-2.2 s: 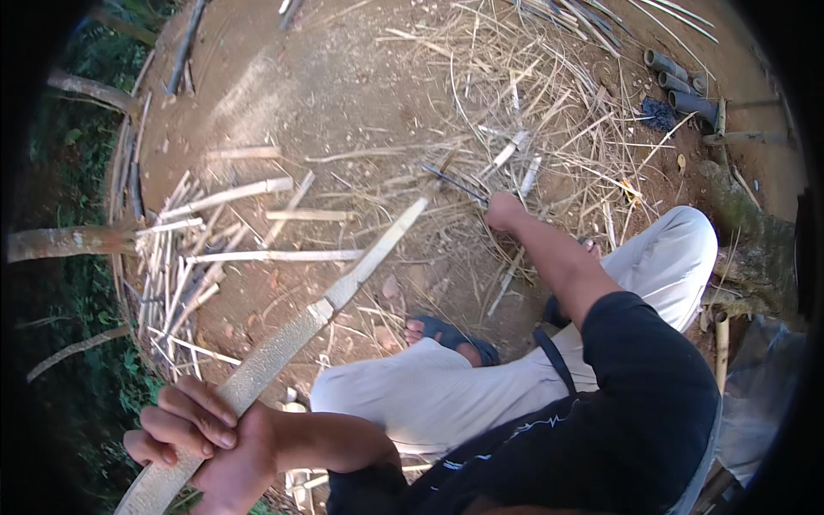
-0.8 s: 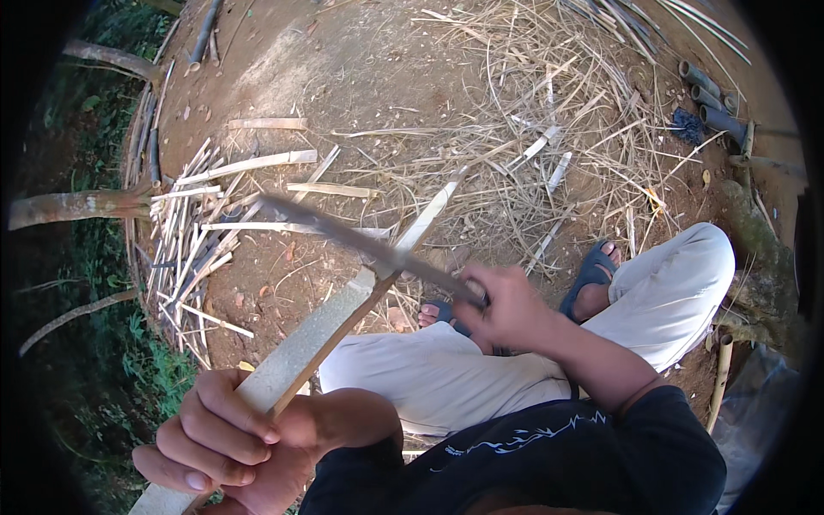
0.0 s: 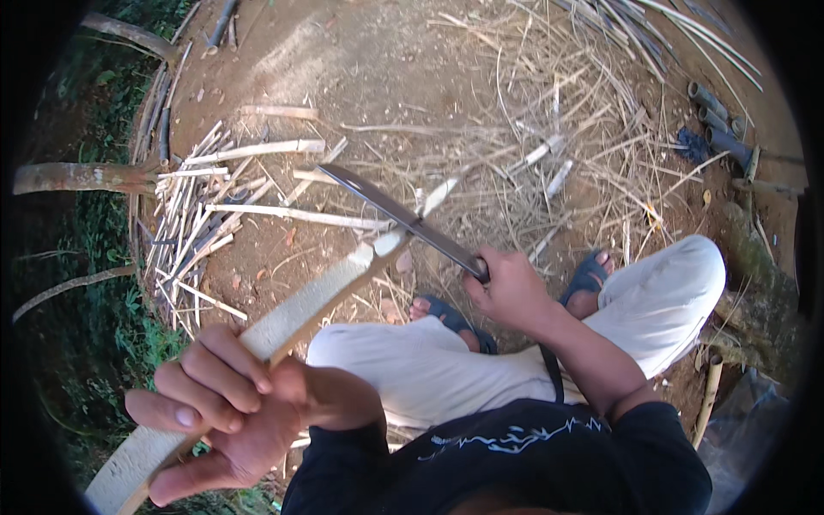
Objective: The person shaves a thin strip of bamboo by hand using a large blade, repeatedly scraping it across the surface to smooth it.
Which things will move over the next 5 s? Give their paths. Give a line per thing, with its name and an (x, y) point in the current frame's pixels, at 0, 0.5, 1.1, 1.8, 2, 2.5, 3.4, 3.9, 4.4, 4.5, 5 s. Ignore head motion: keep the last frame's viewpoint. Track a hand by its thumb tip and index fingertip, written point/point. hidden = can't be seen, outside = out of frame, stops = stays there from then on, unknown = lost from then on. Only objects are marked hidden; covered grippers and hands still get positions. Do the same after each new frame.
long bamboo strip: (299, 313) (319, 313) (293, 298) (279, 284) (277, 278) (267, 272) (117, 386) (201, 139) (445, 124) (455, 159) (475, 232)
large blade with holes and wooden handle: (409, 221) (408, 233) (446, 190) (469, 179) (480, 184) (494, 173) (505, 288) stops
left hand: outside/(203, 438) outside/(204, 448) (144, 479)/(172, 418) (122, 427)/(151, 379) (121, 419)/(149, 371) (124, 412)/(153, 358) unknown
right hand: (472, 276)/(478, 266) (475, 260)/(481, 251) (489, 233)/(492, 228) (501, 218)/(508, 215) (504, 214)/(510, 210) (516, 213)/(522, 211) (466, 275)/(464, 227) (413, 280)/(425, 269) (429, 106)/(425, 138) (443, 123)/(437, 151) (469, 180)/(461, 201)

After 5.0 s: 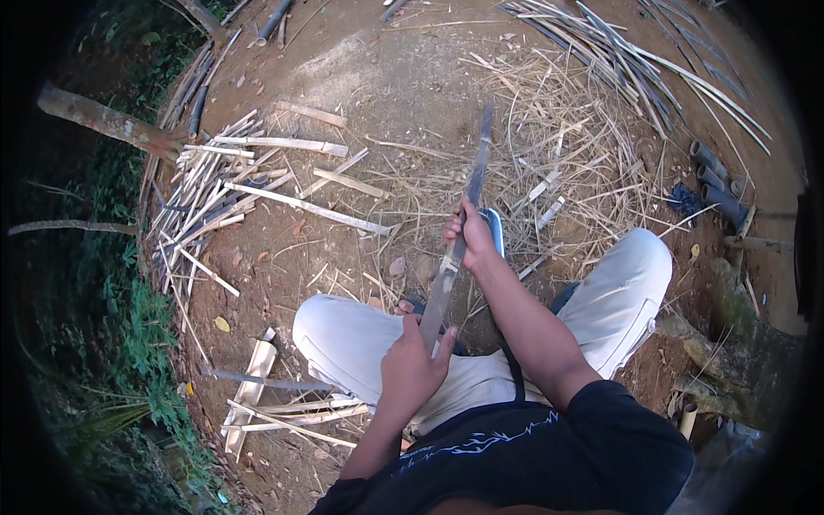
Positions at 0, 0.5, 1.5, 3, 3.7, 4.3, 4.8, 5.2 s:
long bamboo strip: (461, 234) (448, 247) (468, 226) (469, 242) (461, 256) (473, 241) (481, 235) (486, 207)
large blade with holes and wooden handle: (494, 241) (492, 257) (551, 202) (458, 324) (478, 225) (474, 225) (537, 174) (523, 181)
left hand: (446, 330)/(420, 317) (417, 324)/(435, 336) (456, 294)/(468, 314) (448, 319)/(467, 346) (423, 347)/(437, 375) (421, 369)/(433, 388) (436, 362)/(447, 388) (454, 335)/(455, 352)
right hand: (463, 195)/(454, 212) (491, 247)/(495, 255) (541, 276)/(554, 259) (530, 296)/(535, 281) (535, 237)/(540, 228) (524, 214)/(526, 204) (559, 206)/(565, 205) (541, 228)/(547, 225)

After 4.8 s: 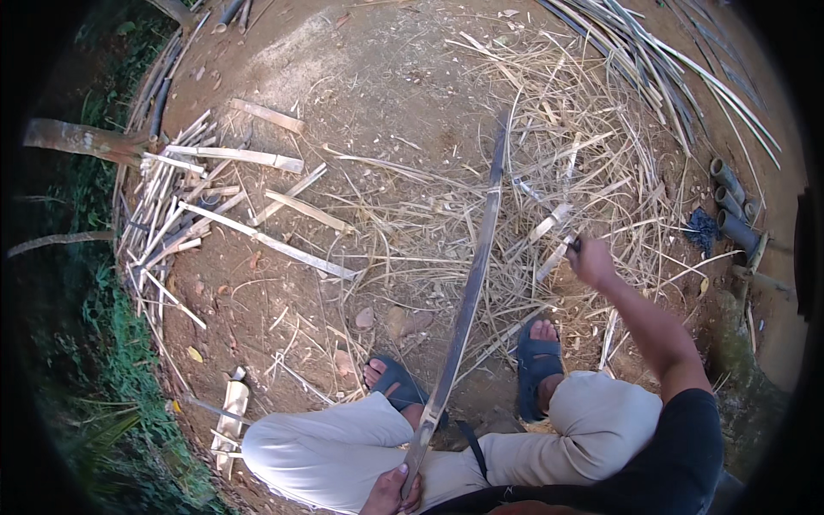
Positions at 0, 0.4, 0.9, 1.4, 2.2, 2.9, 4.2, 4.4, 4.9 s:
long bamboo strip: (469, 303) (477, 287) (460, 258) (465, 267) (451, 308) (459, 312) (443, 328) stops
large blade with holes and wooden handle: (547, 210) (531, 237) (408, 325) (433, 322) (457, 267) (527, 151) (503, 185) (489, 195) (506, 183)
left hand: (406, 464)/(418, 487) (423, 454)/(426, 462) (431, 371)/(420, 372) (422, 411)/(408, 418) (388, 487)/(386, 495) (384, 487)/(391, 503) (389, 502)/outside (388, 501)/outside (393, 507)/outside
right hand: (571, 251)/(578, 248) (546, 298)/(555, 293) (494, 332)/(500, 311) (512, 298)/(519, 284) (526, 268)/(526, 258) (552, 181)/(553, 181) (539, 214)/(545, 210) (531, 228)/(534, 221) (536, 224)/(539, 220)

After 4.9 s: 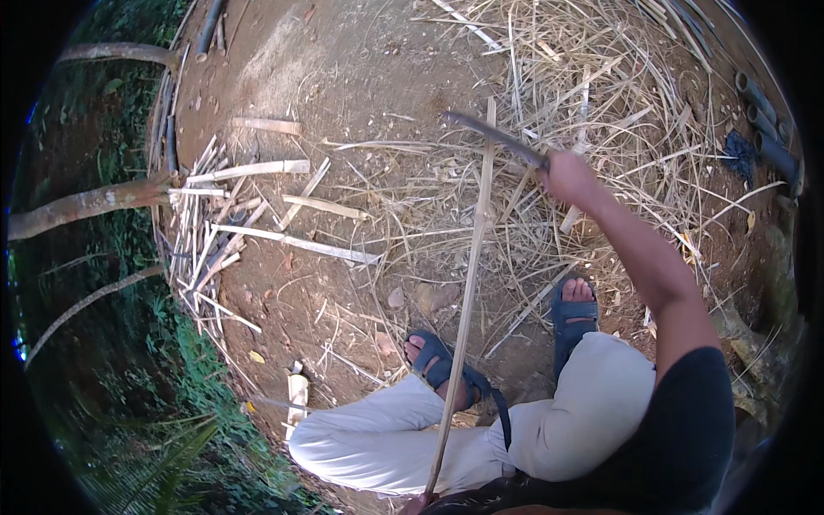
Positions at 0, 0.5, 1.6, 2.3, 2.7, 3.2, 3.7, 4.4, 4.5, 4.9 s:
long bamboo strip: (469, 294) (472, 306) (495, 306) (487, 303) (484, 301) (481, 270) (506, 268) (503, 279) (509, 271) (513, 286)
large blade with holes and wooden handle: (502, 138) (471, 269) (479, 355) (494, 148) (498, 147) (473, 348) (523, 165) (513, 195) (519, 168) (554, 138)
left hand: (430, 483)/(439, 497) (447, 486)/(455, 498) (467, 488)/(475, 499) (456, 486)/(460, 505) (435, 481)/(450, 504) (447, 440)/(466, 463) (477, 421)/(489, 442) (468, 443)/(468, 465) (472, 435)/(470, 458) (461, 452)/(458, 477)
right hand: (544, 175)/(548, 170) (539, 284)/(538, 268) (537, 317)/(532, 308) (543, 166)/(548, 157) (543, 173)/(552, 170) (540, 317)/(536, 305) (574, 193)/(583, 186) (563, 223)/(572, 213) (571, 209)/(579, 201) (587, 185)/(597, 183)

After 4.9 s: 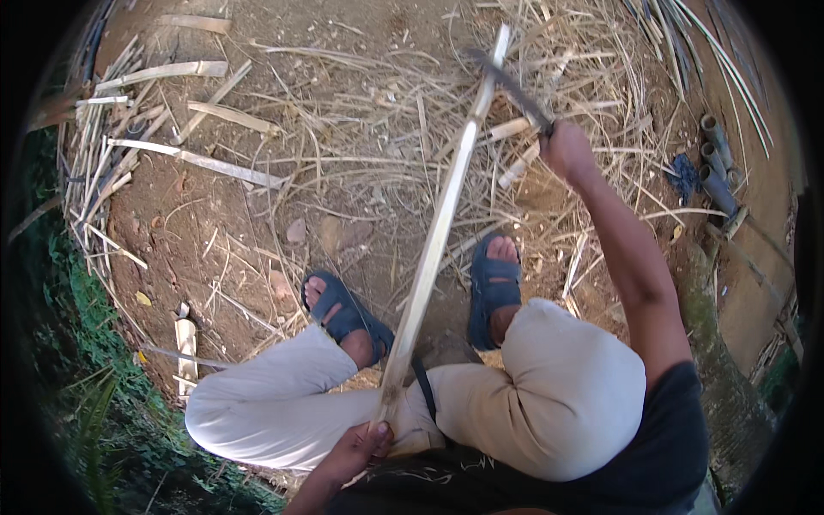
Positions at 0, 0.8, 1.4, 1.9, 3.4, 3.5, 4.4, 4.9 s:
long bamboo strip: (439, 232) (424, 237) (430, 229) (425, 240) (400, 244) (392, 240) (421, 276) (428, 254)
large blade with holes and wooden handle: (512, 90) (461, 135) (391, 271) (422, 257) (495, 102) (490, 99) (537, 145) (409, 224)
left hand: (381, 422)/(380, 449) (374, 411)/(376, 438) (362, 434)/(380, 456) (354, 450)/(375, 464) (334, 359)/(307, 341) (378, 314)/(348, 305) (385, 342)/(378, 368) (410, 273)/(418, 309)
right hand: (535, 145)/(544, 147) (516, 181)/(525, 174) (473, 251)/(475, 239) (498, 210)/(503, 199) (517, 148)/(530, 146) (514, 147)/(527, 143) (539, 192)/(551, 188) (479, 248)/(488, 228)

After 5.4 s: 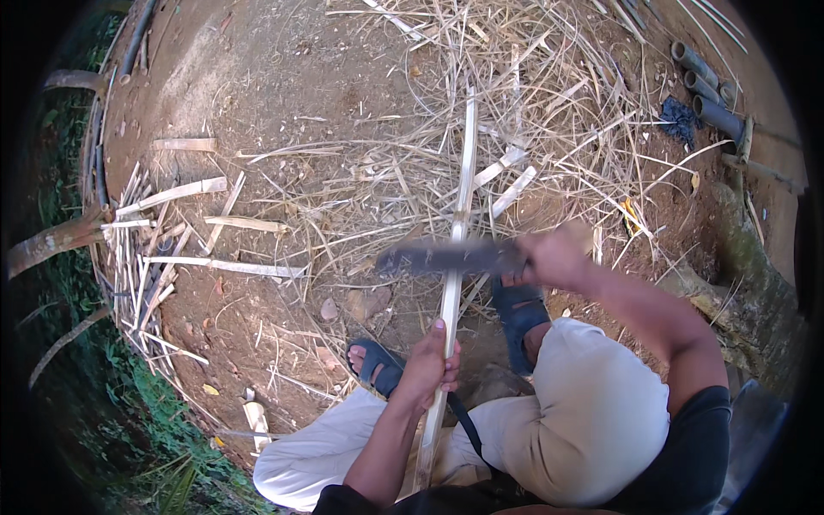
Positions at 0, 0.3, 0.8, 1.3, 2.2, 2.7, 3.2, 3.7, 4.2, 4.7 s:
long bamboo strip: (452, 294) (447, 294) (451, 310) (451, 321) (464, 319) (472, 304) (471, 308) (464, 308) (461, 299) (465, 301)
large blade with holes and wooden handle: (457, 257) (456, 231) (464, 238) (514, 142) (456, 287) (490, 214) (501, 143) (476, 163) (477, 178) (497, 174)
left hand: (435, 321)/(455, 351) (439, 323)/(456, 353) (436, 334)/(452, 364) (429, 369)/(443, 399) (450, 363)/(453, 398) (449, 362)/(461, 399) (452, 368)/(459, 402) (454, 373)/(451, 401) (441, 363)/(462, 382) (442, 371)/(458, 394)
right hand: (527, 261)/(529, 245) (519, 266)/(526, 250) (528, 245)/(528, 230) (547, 192)/(555, 188) (526, 278)/(524, 261) (548, 231)/(547, 218) (547, 173)/(555, 172) (523, 168)/(538, 168) (524, 214)/(533, 210) (532, 220)/(537, 212)

